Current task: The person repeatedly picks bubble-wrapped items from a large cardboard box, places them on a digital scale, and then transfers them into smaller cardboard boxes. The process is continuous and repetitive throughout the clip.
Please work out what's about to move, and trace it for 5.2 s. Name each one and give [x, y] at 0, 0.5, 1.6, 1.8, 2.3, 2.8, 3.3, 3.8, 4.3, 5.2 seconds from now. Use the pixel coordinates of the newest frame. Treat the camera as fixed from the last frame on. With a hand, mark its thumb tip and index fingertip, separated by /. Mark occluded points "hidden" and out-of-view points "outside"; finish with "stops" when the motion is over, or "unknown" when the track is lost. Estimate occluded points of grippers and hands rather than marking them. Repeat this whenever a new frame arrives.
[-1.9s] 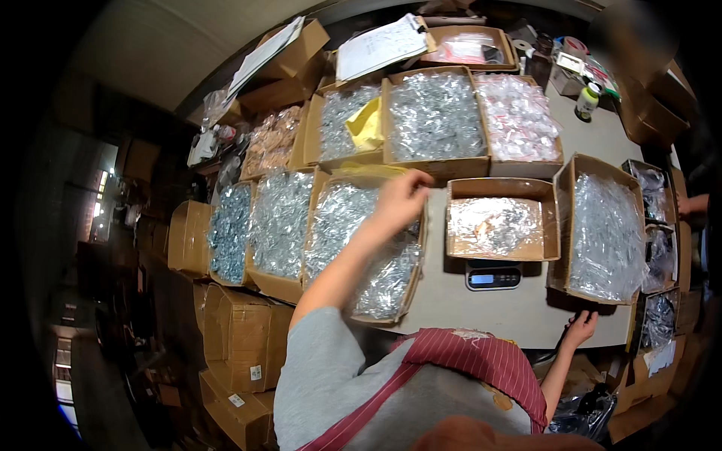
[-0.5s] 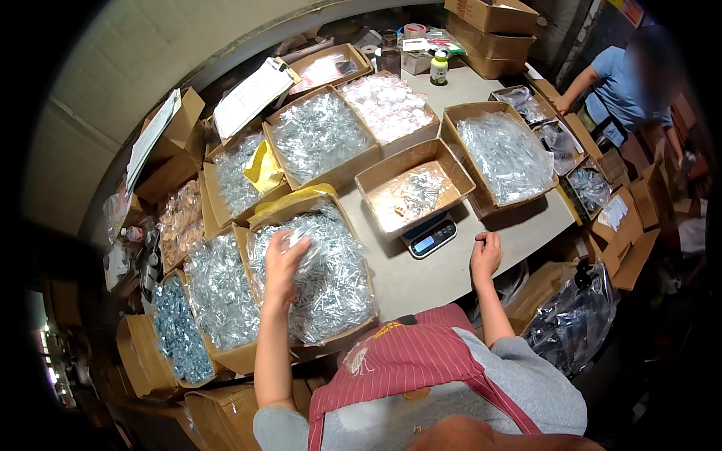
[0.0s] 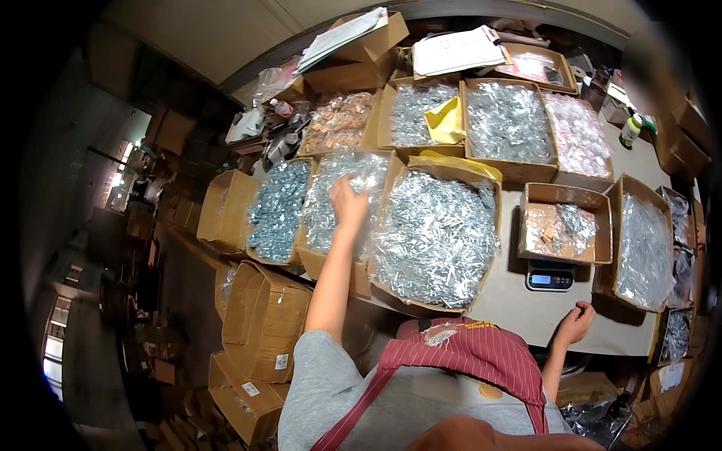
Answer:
bunch of small clear hardware bags: [359, 184] [305, 205] [250, 225] [213, 217] [233, 201] [218, 205] [250, 196] [495, 202] [570, 203] [554, 222]
left hand: [363, 189]/[355, 183] [289, 197]/[291, 200] [237, 219]/[242, 216] [200, 218]/[206, 214] [231, 203]/[228, 204] [210, 196]/[214, 195] [240, 185]/[246, 178] [510, 173]/[518, 181] [567, 165]/[573, 168] [236, 270]/[241, 264]
right hand: [580, 309]/[581, 304] [587, 306]/[589, 304] [593, 298]/[606, 298] [591, 292]/[605, 294] [552, 276]/[566, 275] [544, 282]/[555, 281] [546, 293]/[548, 292] [531, 292]/[531, 289] [527, 292]/[526, 290] [545, 284]/[548, 279]

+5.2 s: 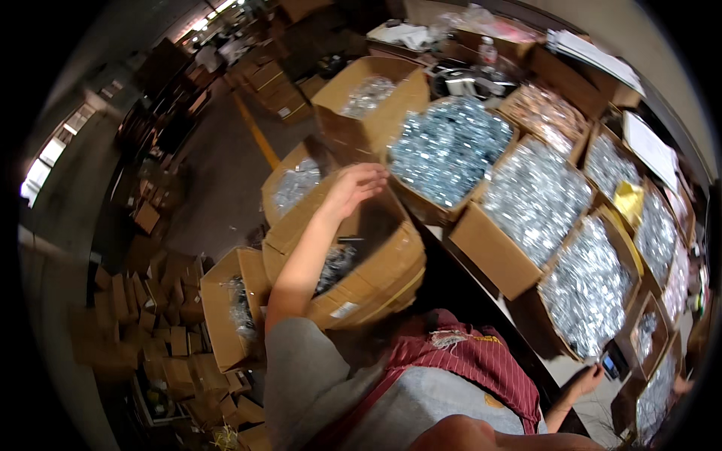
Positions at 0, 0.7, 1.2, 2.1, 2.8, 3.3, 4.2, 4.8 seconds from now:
flat gray plate in plastic sleeve: hidden hidden [304, 194] [448, 203] [665, 335] hidden hidden hidden
left hand: [374, 172]/[382, 168] [318, 204]/[318, 197] [321, 206]/[322, 204] [399, 209]/[409, 204] [435, 231]/[444, 218] [354, 203]/[359, 199] [386, 249]/[385, 246] [396, 257]/[390, 261]
right hand: [595, 366]/[597, 363] [542, 372]/[565, 369] [492, 349]/[492, 345] [466, 249]/[455, 234] [636, 319]/[636, 305] [496, 279]/[495, 268] [482, 286]/[492, 263] [480, 290]/[493, 264]

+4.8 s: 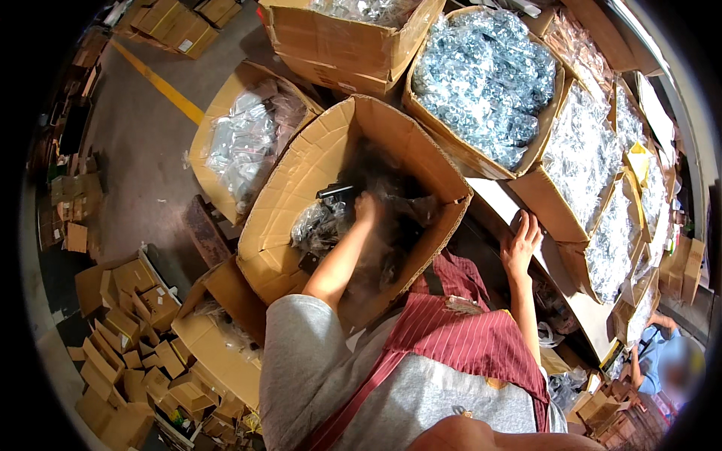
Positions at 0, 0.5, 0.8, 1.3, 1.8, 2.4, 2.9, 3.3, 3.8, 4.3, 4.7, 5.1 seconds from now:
bunch of black metal legs in plastic: hidden hidden hidden [364, 199] [373, 190] [360, 222] [303, 325] [302, 314] [294, 336] [296, 336] [301, 326] [359, 320]
black metal leg in plastic bag: hidden hidden hidden hidden hidden hidden hidden hidden hidden [392, 219] [370, 213] [465, 311]
left hand: [381, 192]/[374, 198] [393, 194]/[373, 193] [391, 191]/[374, 190] [364, 202]/[368, 193] [362, 186]/[378, 188] [351, 237]/[354, 205] [302, 326]/[277, 314] [311, 327]/[298, 306] [290, 349]/[271, 323] [288, 349]/[270, 326] [298, 334]/[279, 311] [347, 322]/[339, 285]
right hand: [509, 237]/[525, 213] [501, 229]/[524, 208] [499, 237]/[524, 213] [499, 240]/[523, 216] [495, 232]/[505, 218] [373, 229]/[361, 188] [292, 250]/[295, 251] [427, 187]/[422, 185] [410, 198]/[403, 197] [396, 230]/[392, 222] [348, 189]/[350, 197] [469, 350]/[453, 323]

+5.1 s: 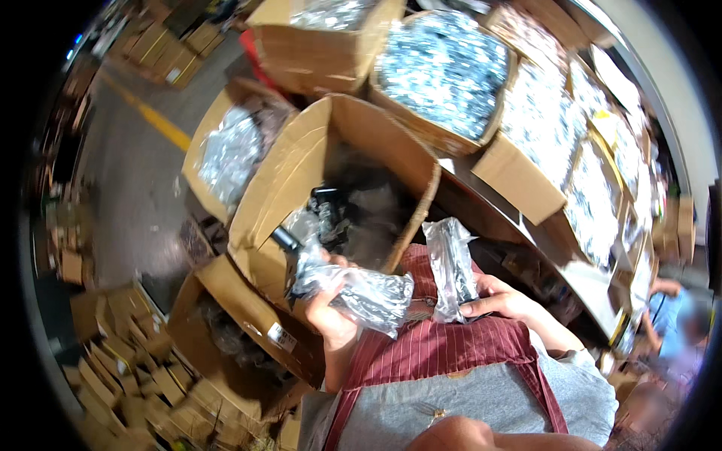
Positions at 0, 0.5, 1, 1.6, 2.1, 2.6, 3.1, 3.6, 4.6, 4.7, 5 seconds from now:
shallow cardboard tray: hidden [627, 239] [627, 239] [627, 239] [624, 234] [678, 277] [676, 283] [675, 291] [662, 327] stops
bunch of small clear hardware bags: hidden [624, 235] [624, 235] [624, 235] [629, 240] [677, 289] hidden hidden hidden hidden hidden
flat gray plate in plastic sleeve: hidden [635, 232] [635, 232] [635, 232] [633, 228] [679, 267] [660, 272] hidden hidden hidden hidden
bunch of black metal legs in plastic: [344, 285] [546, 308] [596, 304] [608, 225] [605, 214] [627, 219] [647, 223] [659, 242] [647, 273] stops
black metal leg in plastic bag: [450, 268] [566, 300] [607, 306] [616, 231] [613, 220] [631, 228] [650, 230] [662, 249] hidden hidden hidden
small clear packet of screws: hidden hidden hidden hidden hidden hidden hidden [667, 258] [633, 226] stops
left hand: [331, 287]/[323, 253] [566, 292]/[564, 295] [611, 300]/[608, 295] [620, 223]/[619, 213] [616, 214]/[614, 205] [638, 218]/[634, 212] [659, 224]/[651, 215] [667, 245]/[662, 242] [632, 227]/[636, 217] stops
right hand: [461, 306]/[441, 286] [585, 306]/[563, 293] [606, 345]/[595, 338] [625, 279]/[614, 274] [623, 271]/[621, 265] [669, 303]/[668, 299] [665, 290]/[674, 299] [664, 298]/[673, 308] [651, 345]/[649, 356] [651, 346]/[650, 356] [648, 351]/[646, 360]

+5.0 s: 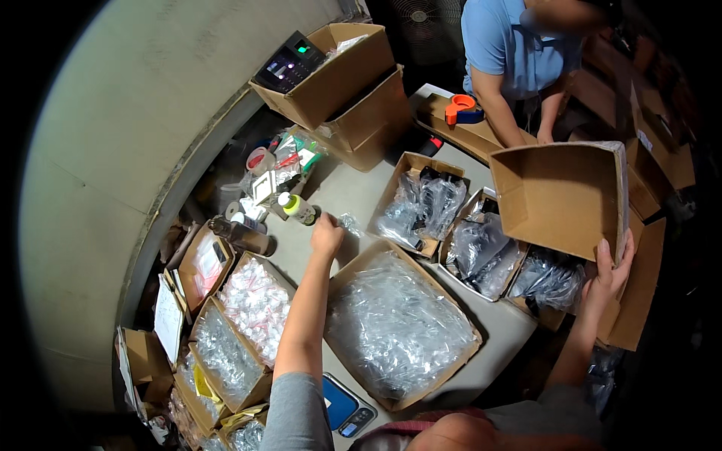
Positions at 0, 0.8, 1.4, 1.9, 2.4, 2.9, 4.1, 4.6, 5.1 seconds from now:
shallow cardboard tray: [561, 201] [562, 247] [313, 402] [319, 398] stops
small clear packet of screws: [349, 225] [381, 220] hidden hidden hidden hidden hidden hidden hidden
small bag of copper-colored parts: hidden hidden hidden hidden [173, 427] [214, 380] [314, 409] stops
small bag of silver fasteners: hidden hidden hidden hidden hidden hidden [229, 325] [251, 321] [245, 354]
left hand: [344, 229]/[335, 222] [382, 223]/[367, 206] [208, 398]/[208, 390] [197, 435]/[192, 432] [172, 418]/[169, 416] [206, 369]/[206, 367] [231, 323]/[237, 322] [247, 310]/[247, 306] [235, 330]/[237, 334]
right hand: [606, 241]/[625, 226] [627, 299]/[638, 266] [348, 398]/[350, 373] [426, 365]/[423, 356] [423, 386]/[421, 381] [434, 398]/[433, 394] [409, 410]/[406, 410] [426, 406]/[423, 401] [383, 374]/[376, 368]

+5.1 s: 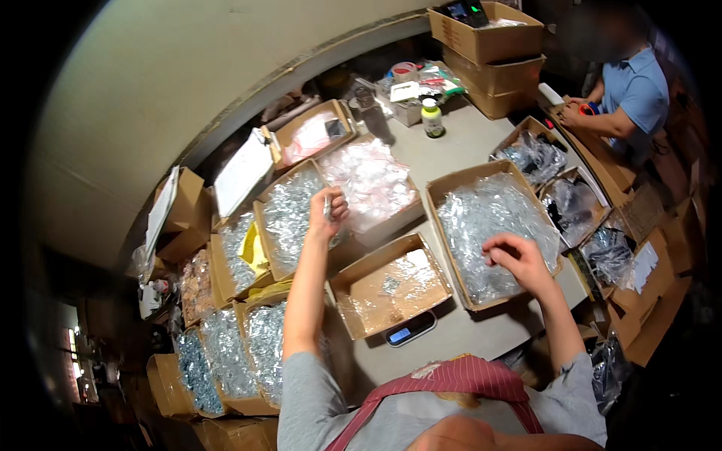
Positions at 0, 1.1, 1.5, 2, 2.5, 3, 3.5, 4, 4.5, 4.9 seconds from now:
small clear bag of metal pins: hidden [486, 194] [407, 253] [366, 297] stops
small bags of silver screws: hidden hidden hidden [280, 350] [303, 366] [265, 386] [288, 349] [269, 389] [279, 359] [302, 371]
small bag of bluish nuts: hidden hidden hidden hidden hidden hidden [215, 394] [227, 390] [250, 384] [298, 370]
left hand: [336, 190]/[335, 194] [271, 342]/[266, 333] [322, 355]/[301, 335] [290, 347]/[285, 341] [241, 372]/[228, 369] [245, 394]/[239, 389] [225, 392]/[222, 391] [213, 386]/[216, 381] [238, 381]/[240, 373] [321, 388]/[286, 358]
right hand: [494, 255]/[487, 250] [484, 176]/[484, 177] [428, 248]/[424, 248] [356, 329]/[351, 326] [302, 353]/[296, 352] [255, 373]/[256, 365] [287, 357]/[285, 330] [283, 395]/[260, 379] [283, 364]/[274, 342] [308, 360]/[297, 340]

